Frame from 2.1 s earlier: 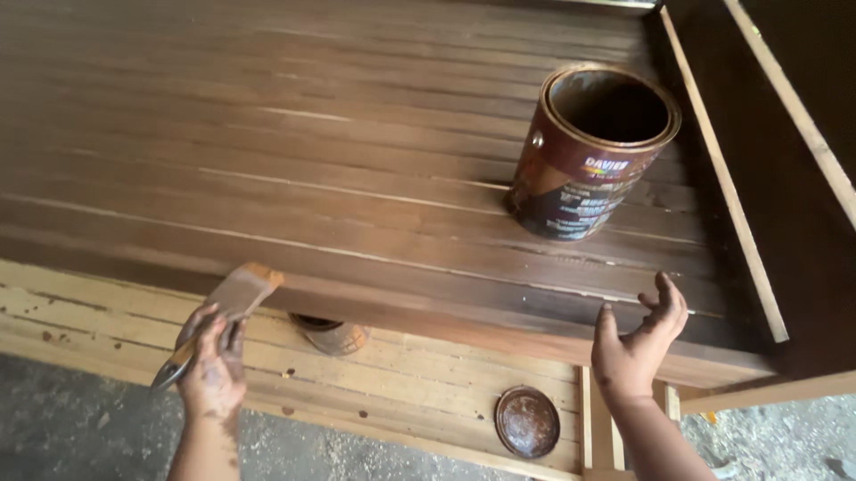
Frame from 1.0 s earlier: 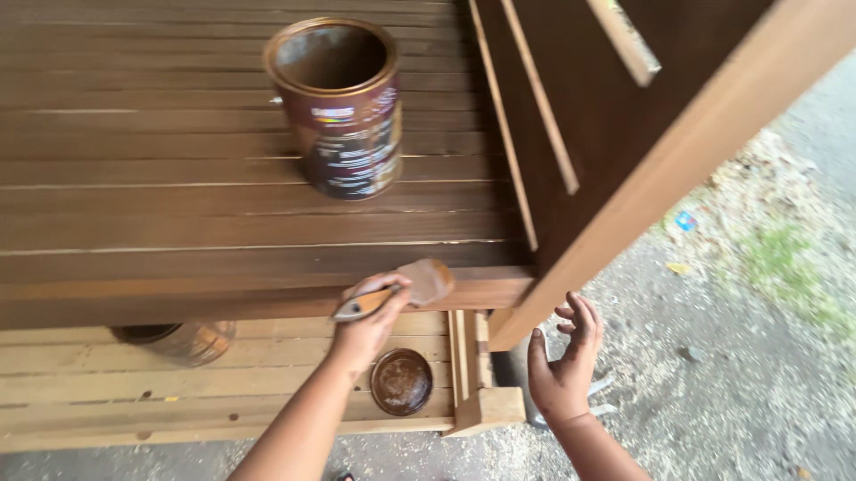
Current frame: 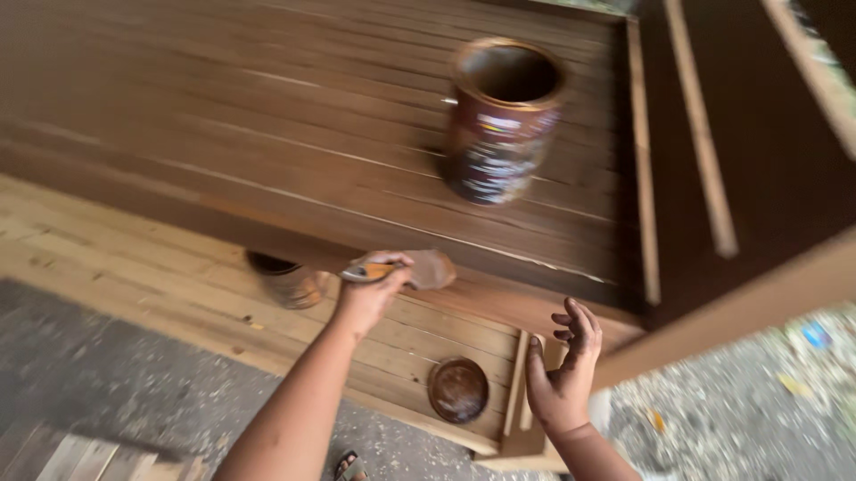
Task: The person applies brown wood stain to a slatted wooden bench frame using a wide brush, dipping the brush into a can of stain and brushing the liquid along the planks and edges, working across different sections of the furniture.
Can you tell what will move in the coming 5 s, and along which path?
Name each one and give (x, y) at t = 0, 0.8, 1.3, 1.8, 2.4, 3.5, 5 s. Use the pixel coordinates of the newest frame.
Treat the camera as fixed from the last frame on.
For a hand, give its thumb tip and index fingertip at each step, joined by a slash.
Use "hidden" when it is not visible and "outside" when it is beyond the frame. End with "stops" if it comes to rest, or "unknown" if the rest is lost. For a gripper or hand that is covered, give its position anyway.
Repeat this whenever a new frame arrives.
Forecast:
wide paint brush: (400, 270) (242, 253) (139, 231) (55, 207) outside outside outside
left hand: (407, 271)/(408, 266) (243, 252)/(242, 245) (140, 233)/(140, 227) (54, 204)/(48, 201) outside outside outside
right hand: (537, 341)/(570, 301) (345, 236)/(358, 184) (285, 202)/(288, 151) (219, 184)/(218, 133) (170, 165)/(172, 116) (47, 132)/(50, 89) outside

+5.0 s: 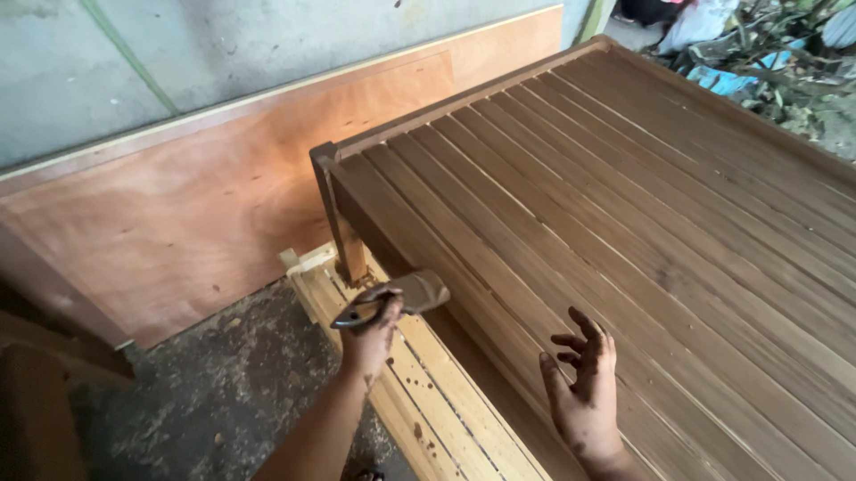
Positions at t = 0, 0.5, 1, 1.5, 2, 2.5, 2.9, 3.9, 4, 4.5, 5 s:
wide paint brush: (393, 298) (341, 213) (301, 254) (360, 246) (466, 430) (387, 278) (339, 238) (462, 387) (421, 341) (337, 256) (424, 357)
left hand: (393, 296)/(395, 292) (347, 221)/(338, 198) (303, 254)/(310, 247) (378, 267)/(382, 255) (453, 457)/(458, 457) (375, 293)/(383, 295) (339, 255)/(345, 254) (443, 406)/(456, 398) (405, 355)/(415, 356) (337, 272)/(340, 272) (435, 395)/(436, 389)
right hand: (545, 357)/(577, 312) (499, 303)/(536, 261) (480, 294)/(515, 254) (515, 341)/(559, 302) (524, 388)/(576, 353) (473, 383)/(530, 362) (437, 367)/(486, 345) outside outside (434, 463)/(477, 450) outside

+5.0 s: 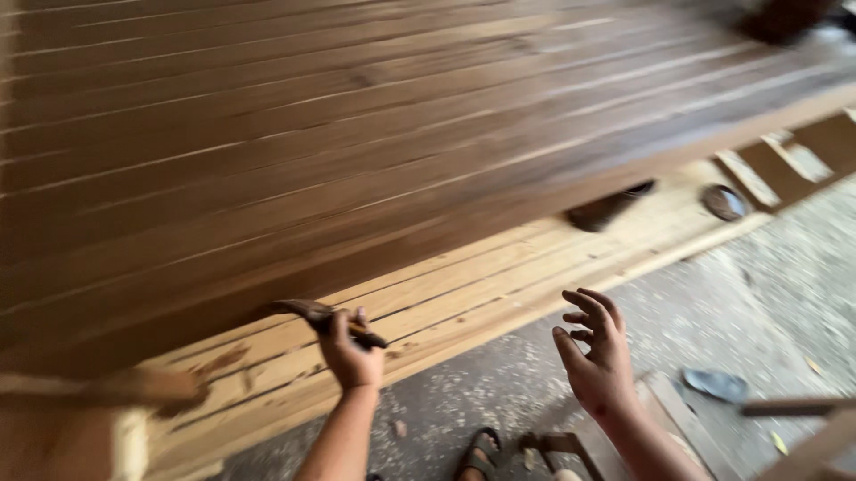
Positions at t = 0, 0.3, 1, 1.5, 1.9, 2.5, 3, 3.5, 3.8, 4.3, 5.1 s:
wide paint brush: (325, 319) (502, 274) (520, 334) (314, 318) (458, 274) (582, 231) (435, 273) (278, 331) (323, 310) (531, 234) (419, 240)
left hand: (363, 320)/(360, 317) (513, 274)/(513, 274) (496, 361)/(512, 321) (310, 343)/(312, 313) (459, 292)/(454, 271) (583, 248)/(574, 231) (435, 296)/(424, 271) (268, 362)/(278, 328) (310, 341)/(313, 315) (531, 253)/(525, 237) (407, 260)/(429, 230)
right hand: (557, 333)/(564, 294) (639, 345)/(652, 313) (530, 305)/(496, 320) (441, 313)/(453, 319) (531, 318)/(531, 322) (630, 314)/(621, 318) (533, 284)/(525, 285) (476, 291)/(472, 292) (492, 292)/(487, 295) (560, 290)/(550, 291) (558, 258)/(548, 261)

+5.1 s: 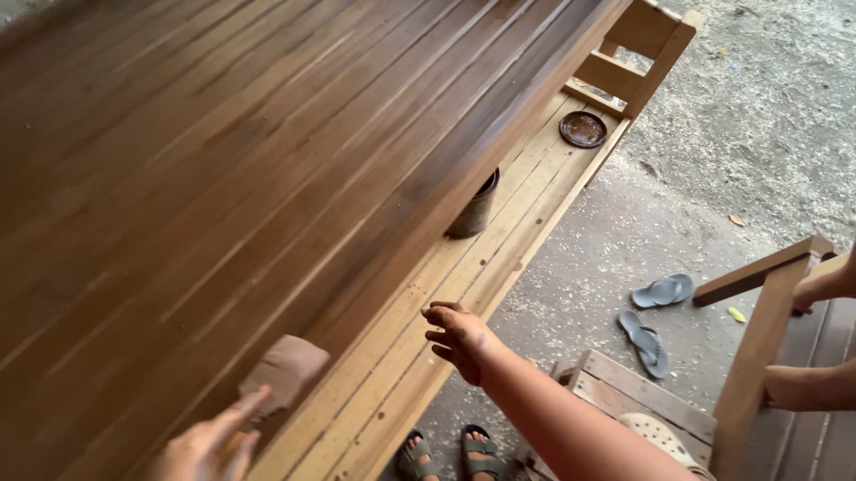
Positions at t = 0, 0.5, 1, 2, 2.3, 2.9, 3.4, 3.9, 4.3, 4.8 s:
wide paint brush: (265, 395) (389, 257) (483, 142) (586, 29) outside outside outside outside outside outside
left hand: (261, 427)/(269, 379) (374, 290)/(391, 256) (472, 167)/(481, 153) (579, 47)/(579, 50) (615, 9)/(614, 13) outside outside outside outside outside
right hand: (428, 313)/(429, 308) (459, 295)/(460, 292) (530, 214)/(525, 219) (614, 82)/(604, 90) (640, 57)/(630, 63) (627, 1)/(611, 14) outside outside outside outside

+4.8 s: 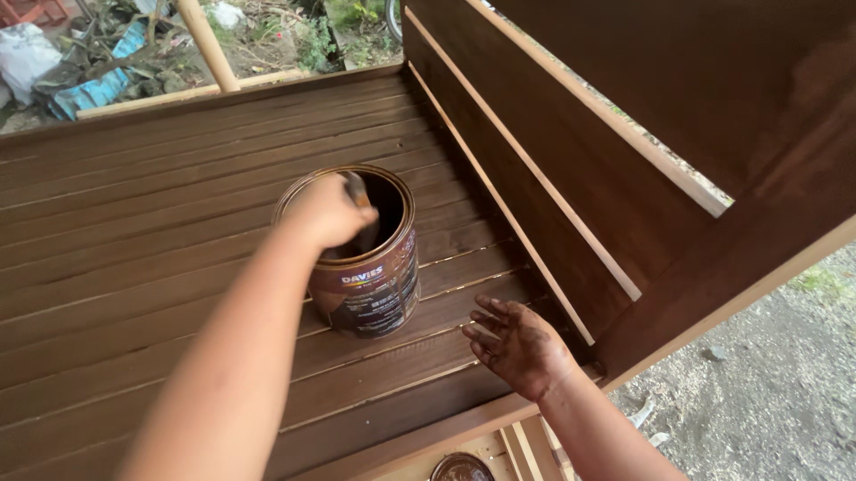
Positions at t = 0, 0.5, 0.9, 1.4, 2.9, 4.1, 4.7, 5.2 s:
wide paint brush: (362, 207) (272, 256) (274, 269) (273, 280) (413, 450) outside (504, 420) (397, 458)
left hand: (373, 218)/(355, 211) (275, 264)/(276, 244) (254, 276)/(252, 264) (194, 362)/(258, 270) (413, 480)/(402, 448) outside (527, 441)/(495, 410) outside/(403, 476)
right hand: (504, 302)/(480, 300) (472, 302)/(447, 302) (472, 317)/(450, 317) (479, 356)/(456, 355) (599, 455)/(576, 458) (538, 468)/(513, 473) (626, 460)/(601, 466) (582, 461)/(560, 467)

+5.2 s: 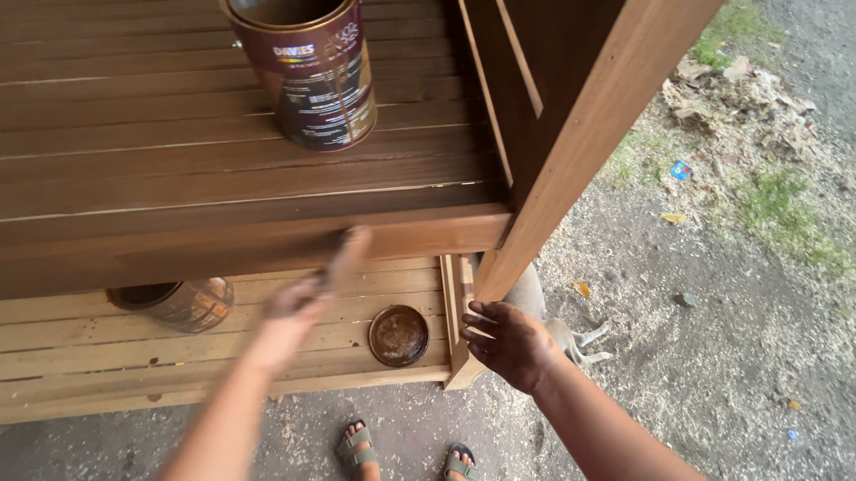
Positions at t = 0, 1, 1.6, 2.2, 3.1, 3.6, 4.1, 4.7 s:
wide paint brush: (334, 271) (458, 248) (440, 265) (463, 273) (217, 327) (380, 291) (259, 292) (213, 289)
left hand: (333, 298)/(338, 288) (448, 264)/(444, 257) (428, 282)/(424, 267) (454, 287)/(452, 271) (230, 328)/(221, 312) (386, 297)/(375, 271) (259, 306)/(264, 287) (226, 293)/(218, 280)
right hand: (492, 305)/(473, 308) (524, 316)/(501, 317) (528, 320)/(504, 321) (535, 320)/(513, 320) (479, 302)/(458, 306) (480, 299)/(458, 307) (426, 281)/(408, 290) (346, 264)/(331, 279)

